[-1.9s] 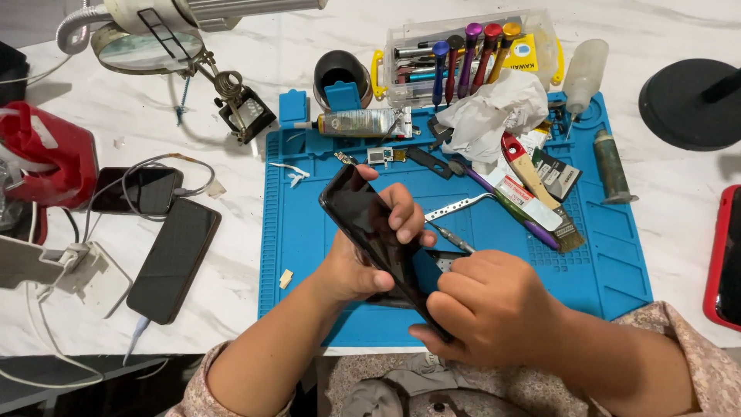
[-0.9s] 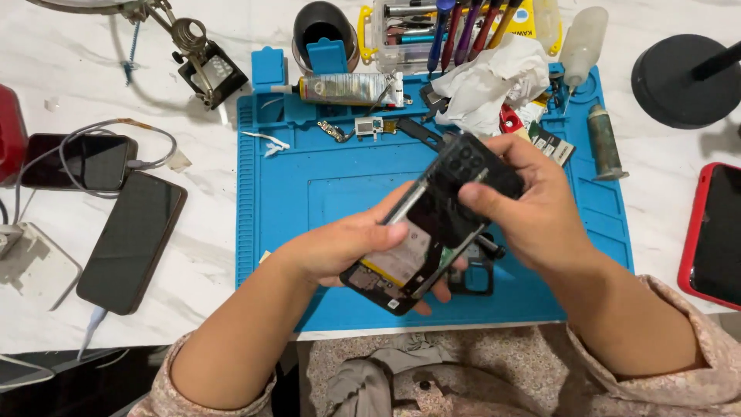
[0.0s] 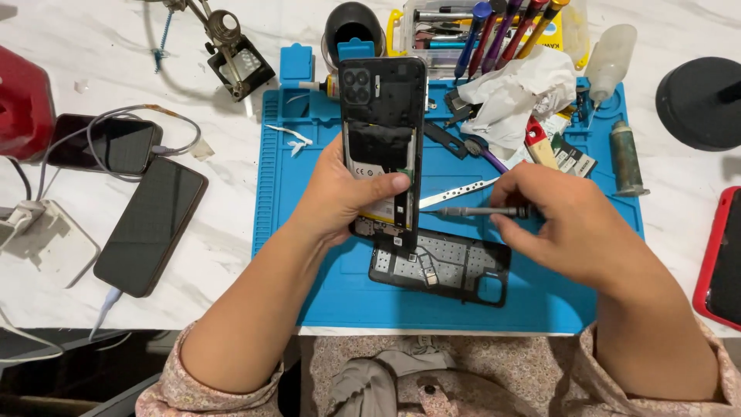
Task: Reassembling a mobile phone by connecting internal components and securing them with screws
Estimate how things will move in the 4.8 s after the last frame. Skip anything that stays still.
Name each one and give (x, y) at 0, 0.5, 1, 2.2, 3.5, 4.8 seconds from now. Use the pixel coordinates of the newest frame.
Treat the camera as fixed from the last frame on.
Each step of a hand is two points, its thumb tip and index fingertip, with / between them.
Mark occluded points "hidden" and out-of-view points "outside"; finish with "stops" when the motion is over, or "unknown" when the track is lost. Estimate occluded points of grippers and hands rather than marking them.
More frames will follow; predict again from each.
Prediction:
black smartphone with exposed battery: (382, 151) (377, 174) (386, 158) (428, 196) (435, 199) (444, 214)
gray precision screwdriver: (480, 212) (466, 205) (466, 210) (532, 171) (519, 195) (519, 193)
black camera and motherboard cover plate: (382, 93) (378, 106) (380, 100) (440, 150) (446, 157) (458, 170)
left hand: (407, 182)/(392, 138) (394, 194)/(388, 131) (391, 150)/(375, 112) (435, 204)/(451, 196) (443, 210)/(444, 209) (440, 206)/(430, 120)
right hand: (498, 221)/(500, 208) (463, 214)/(461, 180) (457, 234)/(470, 183) (507, 194)/(579, 130) (488, 213)/(576, 174) (490, 202)/(574, 190)

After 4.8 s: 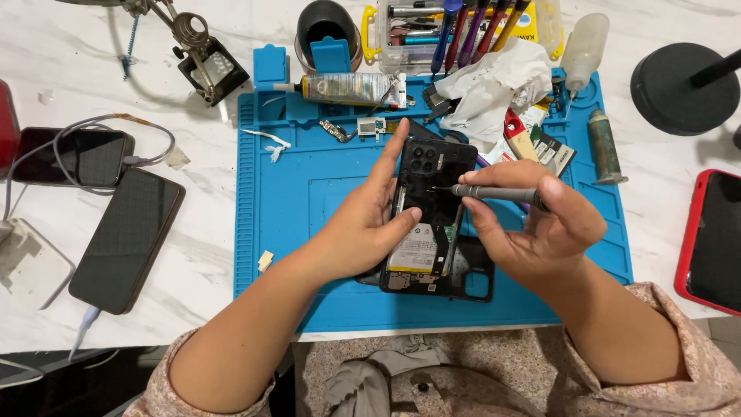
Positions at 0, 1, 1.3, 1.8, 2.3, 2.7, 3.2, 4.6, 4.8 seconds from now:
black smartphone with exposed battery: (426, 215) (408, 147) (411, 147) (418, 149) (424, 149) (424, 150) (425, 149) (366, 145) (366, 160)
gray precision screwdriver: (496, 193) (476, 200) (471, 192) (459, 191) (470, 198) (460, 191) (467, 194) (474, 154) (483, 178)
black camera and motherboard cover plate: (438, 170) hidden hidden hidden hidden hidden hidden (353, 102) (352, 109)
left hand: (421, 208)/(407, 120) (401, 200)/(371, 140) (398, 199)/(379, 143) (400, 197)/(394, 143) (401, 199)/(401, 148) (402, 199)/(403, 149) (403, 200)/(404, 149) (355, 153)/(302, 86) (350, 148)/(295, 80)
right hand: (470, 202)/(549, 189) (480, 212)/(484, 210) (470, 204)/(486, 188) (470, 202)/(468, 196) (456, 205)/(472, 191) (468, 201)/(466, 193) (459, 202)/(468, 187) (488, 186)/(483, 182) (525, 203)/(477, 159)

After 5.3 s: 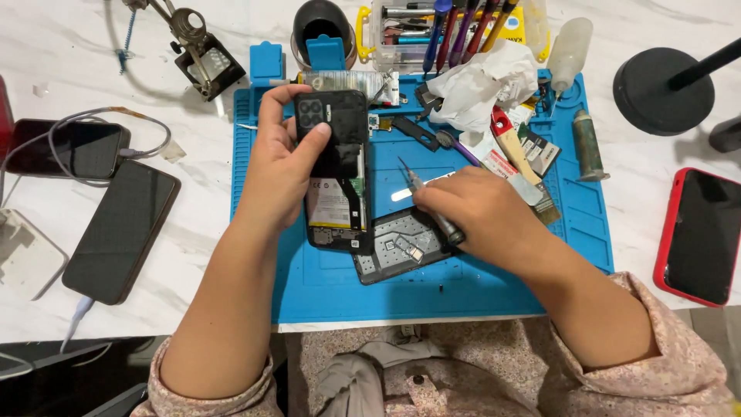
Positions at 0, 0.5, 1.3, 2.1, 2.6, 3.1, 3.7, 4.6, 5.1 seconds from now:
black smartphone with exposed battery: (338, 180) (322, 199) (322, 219) (319, 227) (319, 227) (319, 227) (319, 227) (326, 218) (329, 223)
gray precision screwdriver: (432, 208) (427, 216) (434, 216) (454, 187) (373, 136) (378, 150) (382, 155) (361, 150) (352, 161)
black camera and motherboard cover plate: (332, 125) (325, 148) (332, 173) (298, 167) hidden hidden hidden (324, 175) (329, 179)
left hand: (325, 130)/(308, 91) (319, 146)/(314, 116) (324, 171)/(311, 147) (355, 200)/(354, 207) (339, 184)/(339, 190) (347, 185)/(347, 188) (349, 179)/(344, 181) (308, 152)/(307, 141) (317, 160)/(314, 155)
right hand: (419, 202)/(419, 202) (423, 203)/(415, 209) (436, 204)/(425, 208) (427, 181)/(424, 173) (360, 154)/(410, 91) (367, 170)/(408, 126) (369, 174)/(415, 133) (358, 171)/(374, 131) (351, 183)/(353, 146)

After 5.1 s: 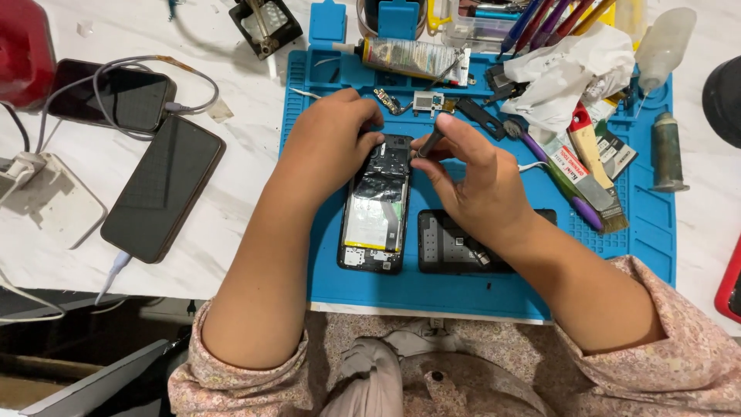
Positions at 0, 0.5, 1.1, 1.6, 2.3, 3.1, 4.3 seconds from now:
gray precision screwdriver: (431, 140) (407, 152) (412, 146) (423, 169) (427, 141) (566, 66) (531, 110)
left hand: (379, 136)/(375, 130) (377, 139)/(377, 130) (378, 140)/(378, 131) (380, 140)/(378, 130) (385, 136)/(388, 123) (438, 200)/(446, 203) (440, 134)/(441, 137)
right hand: (419, 165)/(444, 124) (412, 161)/(410, 129) (407, 161)/(407, 127) (404, 169)/(416, 147) (412, 163)/(435, 126) (519, 88)/(625, 38) (490, 130)/(609, 91)

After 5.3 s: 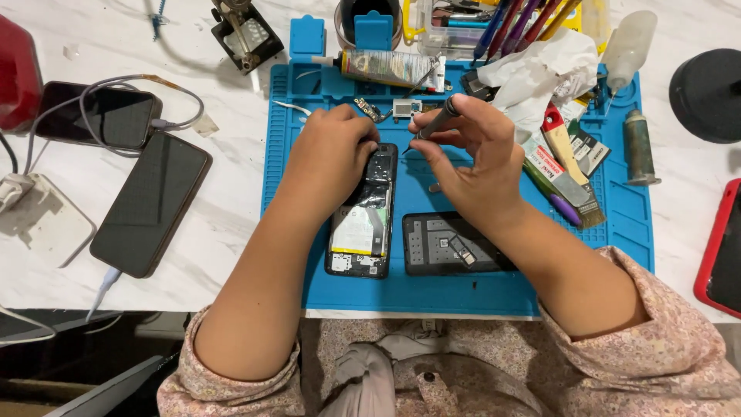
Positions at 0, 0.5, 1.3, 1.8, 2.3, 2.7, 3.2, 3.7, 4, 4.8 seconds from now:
gray precision screwdriver: (432, 124) (424, 128) (436, 113) (437, 111) (419, 138) (420, 135) (408, 140) (423, 129) (432, 130) (419, 130)
right hand: (418, 147)/(458, 104) (411, 146)/(446, 103) (414, 137)/(457, 83) (416, 135)/(457, 81) (402, 154)/(426, 120) (406, 147)/(428, 118) (405, 150)/(408, 122) (407, 144)/(437, 105) (412, 141)/(453, 105) (411, 147)/(434, 104)

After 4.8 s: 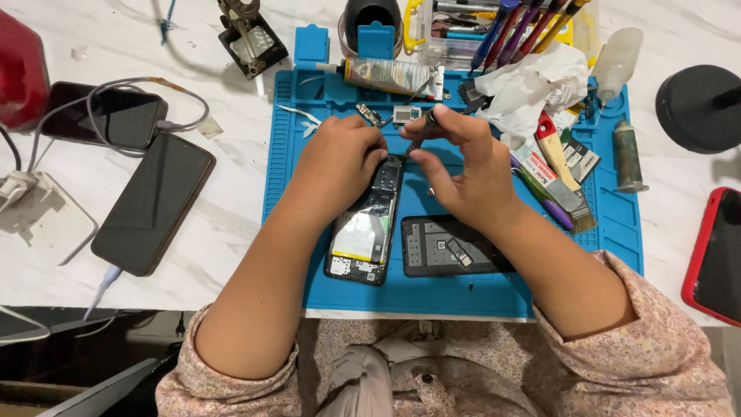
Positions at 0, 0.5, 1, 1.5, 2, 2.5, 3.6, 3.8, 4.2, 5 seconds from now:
gray precision screwdriver: (420, 133) (391, 156) (413, 138) (406, 153) (407, 157) (452, 114) (537, 74) (536, 75) (529, 84) (502, 109)
black phone back cover: (461, 247) (461, 247) (461, 247) (461, 247) (461, 247) (461, 247) (489, 247) (493, 248) (482, 256) (482, 256)
left hand: (379, 151)/(378, 150) (376, 148)/(376, 153) (381, 154)/(378, 153) (382, 152)/(379, 152) (381, 154)/(378, 153) (396, 160)/(397, 153) (477, 214)/(468, 236) (481, 220)/(473, 237) (445, 173)/(447, 176) (421, 134)/(413, 127)
right hand: (412, 149)/(435, 109) (397, 166)/(394, 138) (409, 153)/(418, 124) (398, 165)/(407, 139) (399, 165)/(406, 148) (434, 134)/(478, 83) (491, 99)/(590, 52) (490, 101)/(581, 53) (487, 102)/(585, 55) (468, 128)/(559, 87)

